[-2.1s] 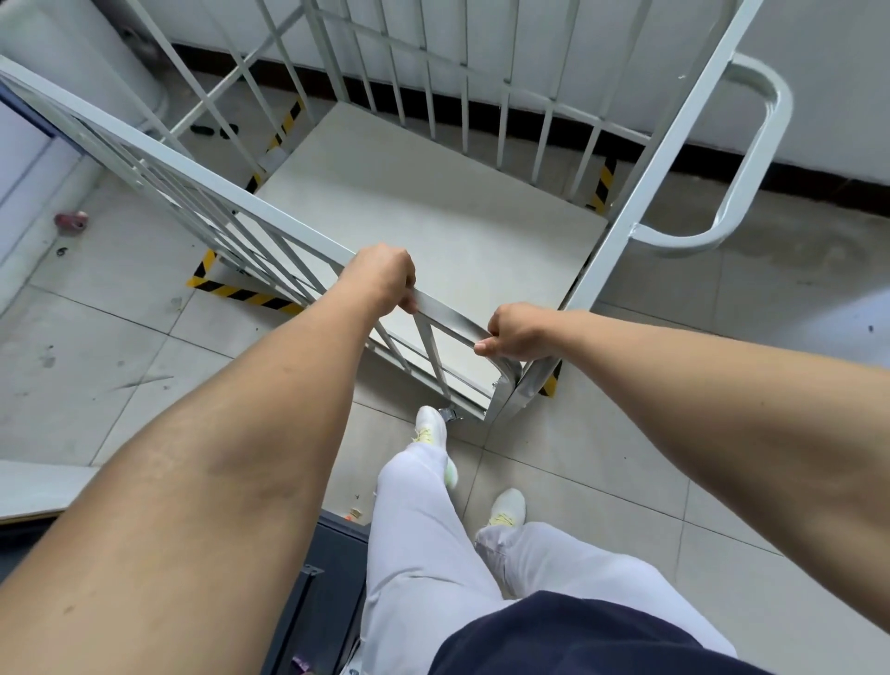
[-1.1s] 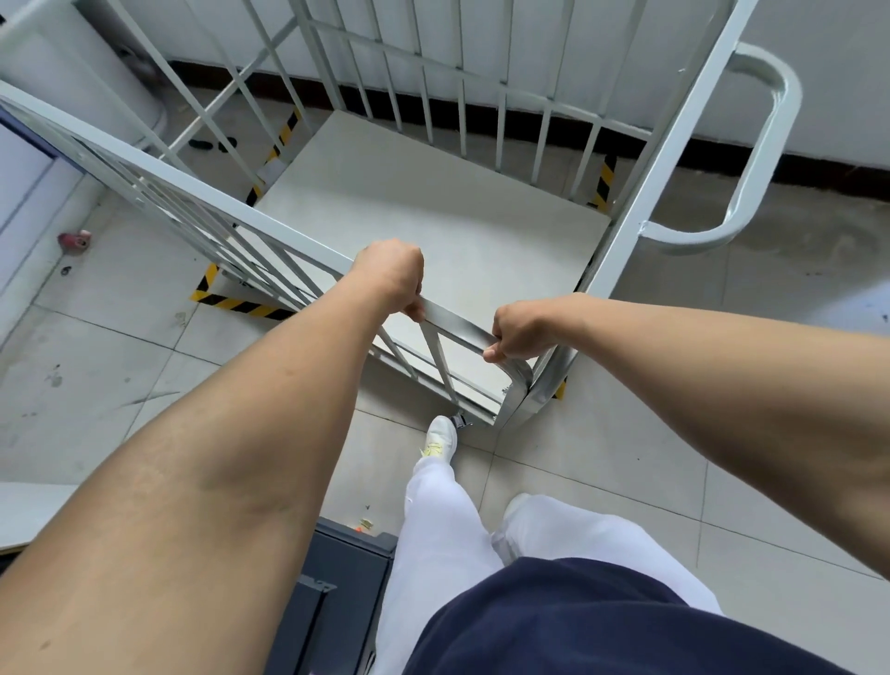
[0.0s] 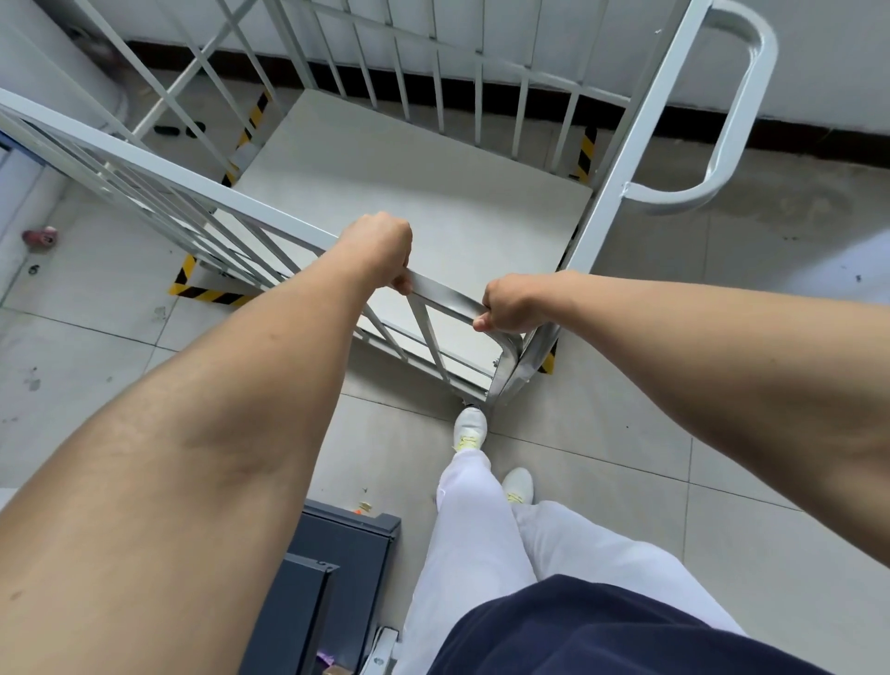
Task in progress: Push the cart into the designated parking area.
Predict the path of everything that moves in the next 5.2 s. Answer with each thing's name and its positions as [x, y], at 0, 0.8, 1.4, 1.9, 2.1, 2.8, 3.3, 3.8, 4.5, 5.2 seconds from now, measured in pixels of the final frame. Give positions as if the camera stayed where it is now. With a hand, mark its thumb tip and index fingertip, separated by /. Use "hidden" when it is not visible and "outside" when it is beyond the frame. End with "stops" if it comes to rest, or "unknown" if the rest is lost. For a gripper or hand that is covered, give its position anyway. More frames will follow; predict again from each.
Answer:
white metal cage cart: [403, 192] [397, 191] [405, 198] [412, 205] [415, 202] [399, 193] [416, 164] [539, 149] [576, 102] [585, 101]
left hand: [404, 293]/[398, 277] [394, 282]/[392, 277] [388, 278]/[392, 279] [385, 279]/[394, 277] [377, 273]/[393, 278] [380, 272]/[396, 269] [517, 255]/[500, 236] [659, 215]/[619, 207] [686, 189]/[603, 198] [674, 195]/[596, 201]
right hand: [472, 318]/[500, 317] [468, 315]/[494, 314] [468, 308]/[494, 308] [470, 311]/[496, 315] [470, 311]/[498, 318] [499, 307]/[510, 285] [570, 257]/[571, 231] [713, 194]/[701, 166] [723, 159]/[718, 158] [715, 156]/[707, 157]

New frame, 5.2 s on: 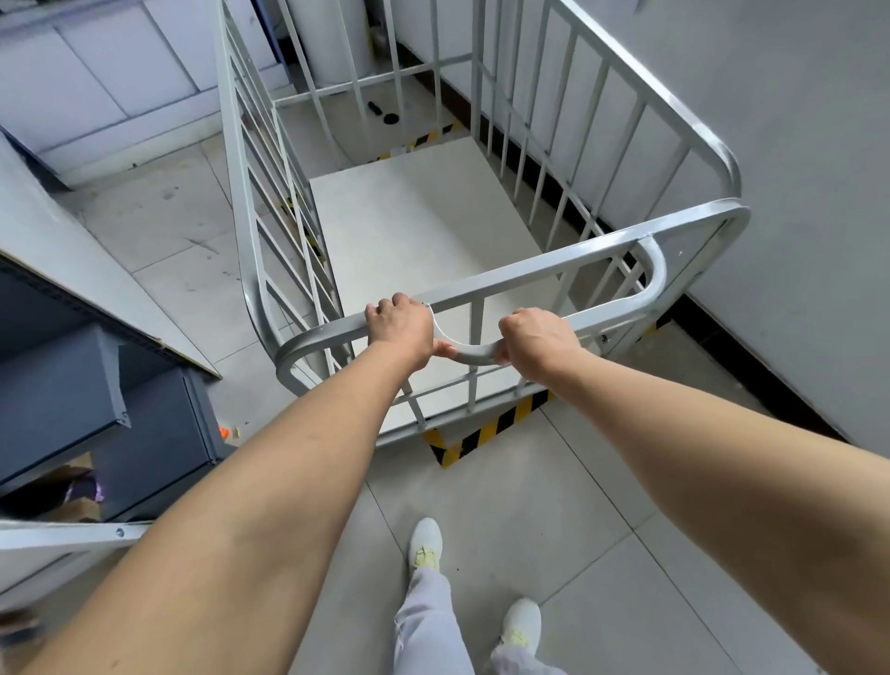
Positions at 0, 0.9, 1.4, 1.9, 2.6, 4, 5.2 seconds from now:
white metal cage cart: [442, 234] [448, 234] [453, 233] [466, 227] [516, 182] [565, 157] [542, 172]
left hand: [457, 349]/[408, 310] [458, 349]/[407, 308] [460, 351]/[409, 306] [501, 366]/[470, 366] [581, 308]/[550, 314] [578, 262]/[547, 224] [611, 250]/[608, 261]
right hand: [511, 347]/[513, 345] [512, 341]/[513, 341] [509, 329]/[520, 320] [597, 303]/[648, 312] [658, 258]/[693, 259] [621, 255]/[627, 254] [643, 246]/[647, 234]

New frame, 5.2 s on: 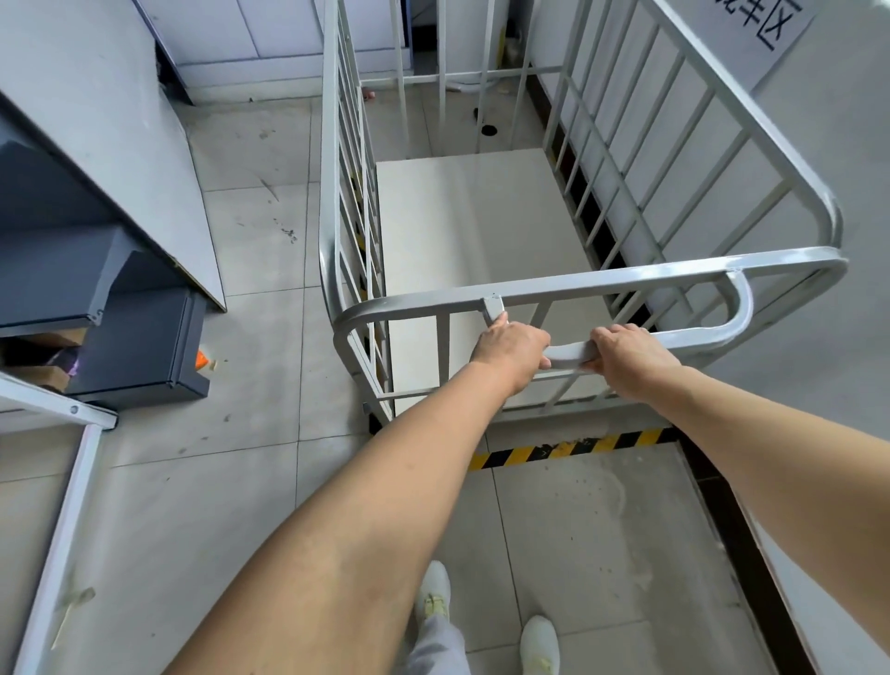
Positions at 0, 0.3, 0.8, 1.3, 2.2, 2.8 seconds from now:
white metal cage cart: [508, 237] [504, 243] [470, 238] [459, 238] [495, 243] [578, 254]
left hand: [538, 349]/[534, 359] [426, 331]/[423, 300] [375, 309]/[387, 309] [373, 311]/[391, 305] [488, 321]/[486, 304] [573, 353]/[582, 364]
right hand: [581, 359]/[597, 346] [481, 349]/[501, 304] [516, 326]/[524, 335] [534, 332]/[533, 334] [590, 336]/[611, 346] [669, 336]/[684, 334]

